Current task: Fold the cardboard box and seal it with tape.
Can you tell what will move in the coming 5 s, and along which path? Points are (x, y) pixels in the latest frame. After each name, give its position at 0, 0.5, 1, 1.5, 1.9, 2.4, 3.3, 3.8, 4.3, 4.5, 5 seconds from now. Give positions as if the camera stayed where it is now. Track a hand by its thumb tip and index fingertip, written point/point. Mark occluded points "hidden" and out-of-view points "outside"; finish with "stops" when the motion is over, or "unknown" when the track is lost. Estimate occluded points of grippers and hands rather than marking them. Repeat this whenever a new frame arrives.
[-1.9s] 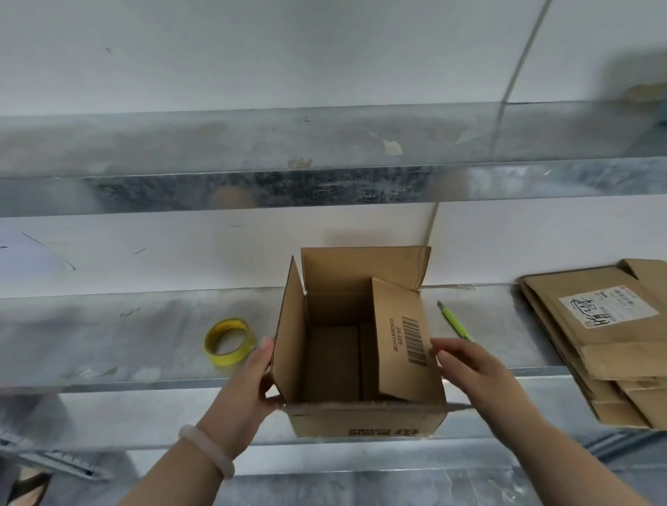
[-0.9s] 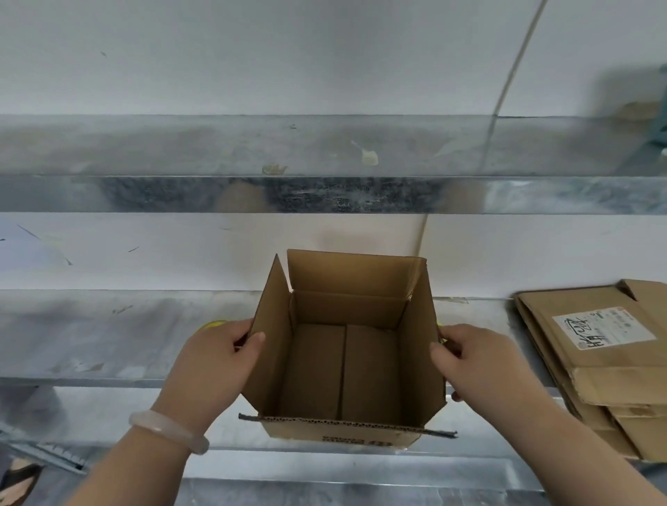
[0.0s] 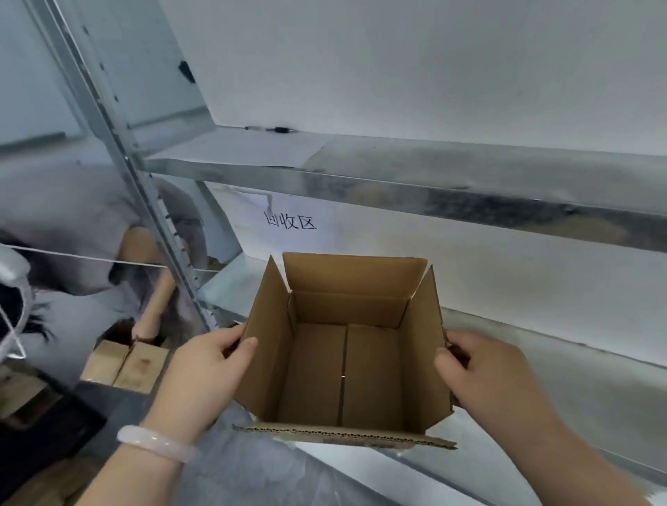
open cardboard box with printed barcode: (346, 357) (294, 315) (293, 300) (291, 294) (254, 275) stops
left hand: (254, 335)/(259, 324) (197, 262)/(204, 264) (198, 235)/(201, 241) (204, 222)/(212, 207) (311, 272)/(328, 250) outside outside outside outside outside outside
right hand: (439, 354)/(445, 377) (319, 277)/(317, 286) (281, 252)/(283, 254) (266, 248)/(287, 240) (329, 299)/(364, 268) outside outside outside outside outside outside

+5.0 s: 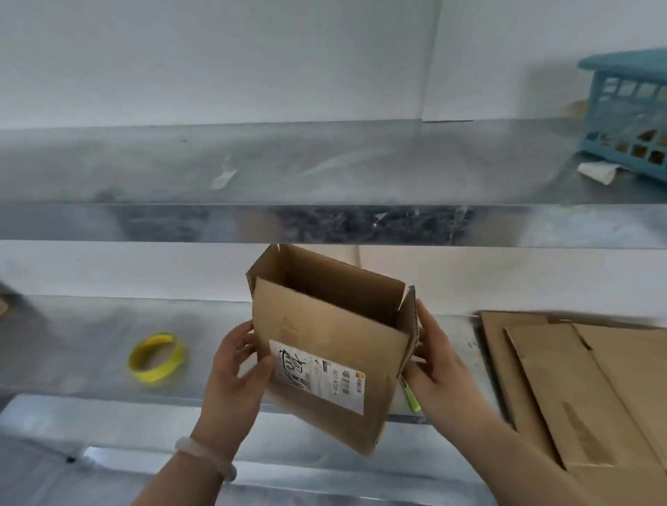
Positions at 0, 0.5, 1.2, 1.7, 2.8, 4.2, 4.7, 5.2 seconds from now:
cardboard box with white shipping label: (331, 344) (300, 336) (303, 334) (301, 332) (297, 334) (300, 352) (319, 353) (291, 354)
left hand: (272, 356)/(260, 326) (249, 343)/(215, 285) (240, 342)/(245, 322) (255, 349)/(263, 319) (247, 319)/(240, 290) (246, 328)/(250, 301) (271, 330)/(271, 308) (243, 338)/(243, 313)
right hand: (395, 356)/(413, 297) (337, 343)/(369, 286) (335, 343)/(347, 333) (344, 331)/(340, 316) (333, 319)/(337, 295) (329, 326)/(340, 300) (345, 321)/(356, 299) (308, 334)/(327, 299)

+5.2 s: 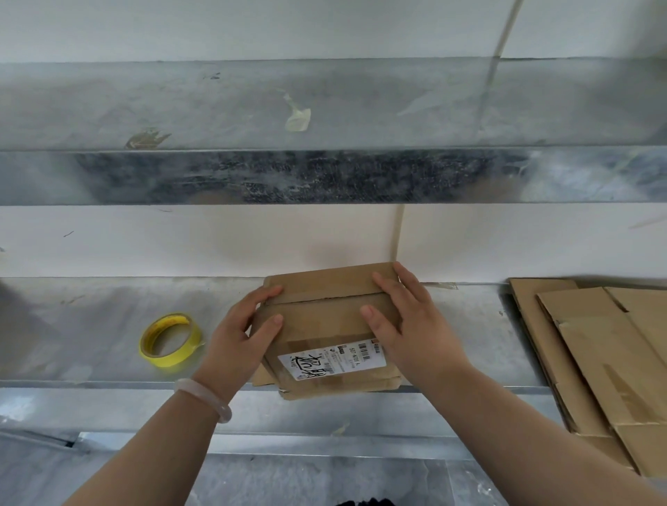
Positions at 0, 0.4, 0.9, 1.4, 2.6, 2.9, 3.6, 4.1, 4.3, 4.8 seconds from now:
cardboard box with white shipping label: (331, 331) (303, 334) (353, 336) (357, 346) stops
yellow tape roll: (171, 340) (171, 340) (171, 340) (171, 340) (368, 302) (370, 302) (370, 297) (387, 294) stops
left hand: (281, 316)/(281, 289) (256, 317)/(260, 291) (321, 331)/(315, 302) (245, 333)/(230, 304) (380, 283)/(378, 293) (389, 281)/(378, 292) (352, 276)/(357, 284) (400, 276)/(373, 288) (404, 278)/(376, 291) (395, 282)/(368, 294)
right hand: (366, 309)/(374, 270) (329, 347)/(346, 291) (395, 328)/(396, 294) (370, 340)/(373, 309) (392, 285)/(395, 295) (410, 259)/(408, 277) (412, 281)/(414, 288) (467, 291)/(465, 298) (442, 307)/(441, 317) (413, 315)/(414, 330)

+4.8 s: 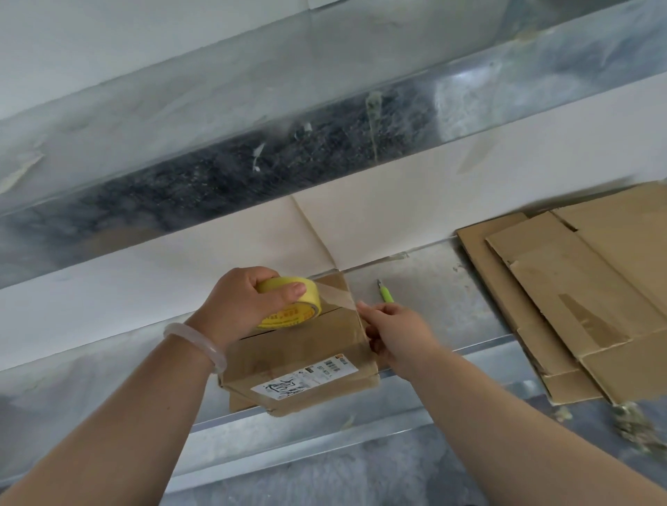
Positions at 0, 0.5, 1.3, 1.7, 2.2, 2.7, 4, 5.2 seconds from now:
cardboard box with white shipping label: (300, 349) (300, 349) (300, 349) (300, 346) (298, 346) (294, 345) (308, 336) (315, 332)
yellow tape roll: (288, 302) (288, 304) (245, 320) (182, 338) (195, 359) (211, 363) (206, 364) (196, 369)
left hand: (301, 285)/(283, 303) (302, 288)/(281, 306) (263, 295)/(246, 309) (205, 308)/(175, 328) (220, 331)/(201, 349) (227, 334)/(217, 351) (231, 358)/(231, 327) (223, 360)/(227, 346)
right hand: (353, 303)/(360, 318) (362, 323)/(367, 301) (320, 324)/(319, 271) (318, 323)/(312, 282) (316, 322)/(306, 287) (244, 377)/(248, 312) (218, 402)/(220, 339) (230, 394)/(225, 337)

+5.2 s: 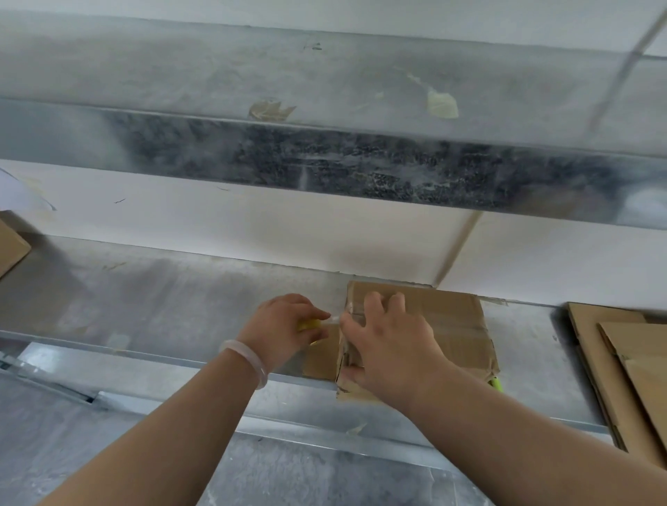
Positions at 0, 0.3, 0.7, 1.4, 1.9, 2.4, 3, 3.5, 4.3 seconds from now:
yellow tape roll: (308, 326) (328, 340) (320, 348) (304, 342) (307, 341) (278, 294) (257, 312) (264, 319) (264, 319)
green utility knife: (496, 385) (496, 385) (483, 341) (365, 369) (335, 337) (315, 349) (523, 362) hidden hidden
left hand: (329, 327)/(330, 315) (338, 324)/(342, 328) (325, 333)/(334, 331) (324, 328)/(324, 328) (327, 324)/(328, 323) (286, 297)/(285, 295) (275, 334)/(274, 337) (376, 305)/(354, 284) (374, 303)/(352, 288)
right hand: (339, 364)/(345, 307) (352, 364)/(349, 301) (482, 352)/(486, 346) (363, 399)/(354, 355) (337, 390)/(340, 324) (329, 388)/(316, 338) (536, 388)/(526, 360) (487, 312)/(483, 304) (471, 317)/(471, 301)

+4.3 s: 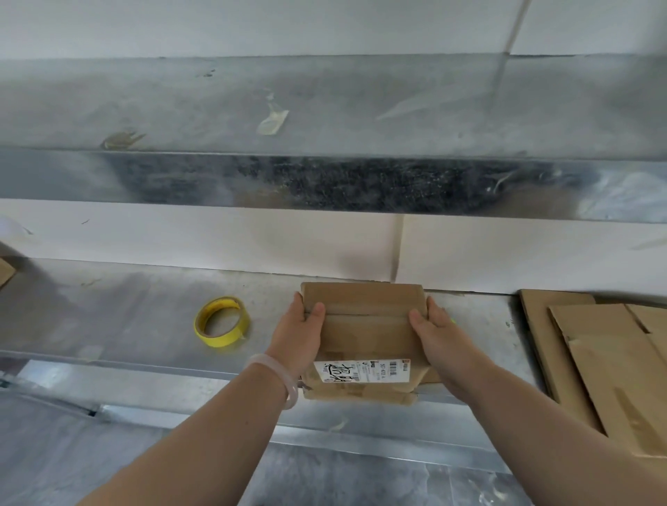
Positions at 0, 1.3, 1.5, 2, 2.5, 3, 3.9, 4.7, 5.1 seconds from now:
cardboard box with white shipping label: (364, 339) (350, 298) (338, 300) stops
yellow tape roll: (222, 321) (222, 321) (217, 324) (222, 294) (241, 304) (219, 326) (231, 310) (260, 312) (260, 312)
left hand: (319, 300)/(303, 288) (293, 370)/(294, 327) (230, 348)/(227, 320) (230, 309)/(230, 304) (264, 315)/(264, 295) (214, 328)/(208, 339) (262, 321)/(215, 315) (282, 322)/(245, 320) (281, 320)/(245, 319)
right hand: (410, 308)/(417, 293) (366, 352)/(354, 305) (354, 362)/(346, 309) (287, 314)/(297, 284) (280, 292)/(277, 300) (302, 280)/(296, 292) (388, 329)/(385, 345) (371, 341)/(376, 345) (352, 333)/(356, 305)

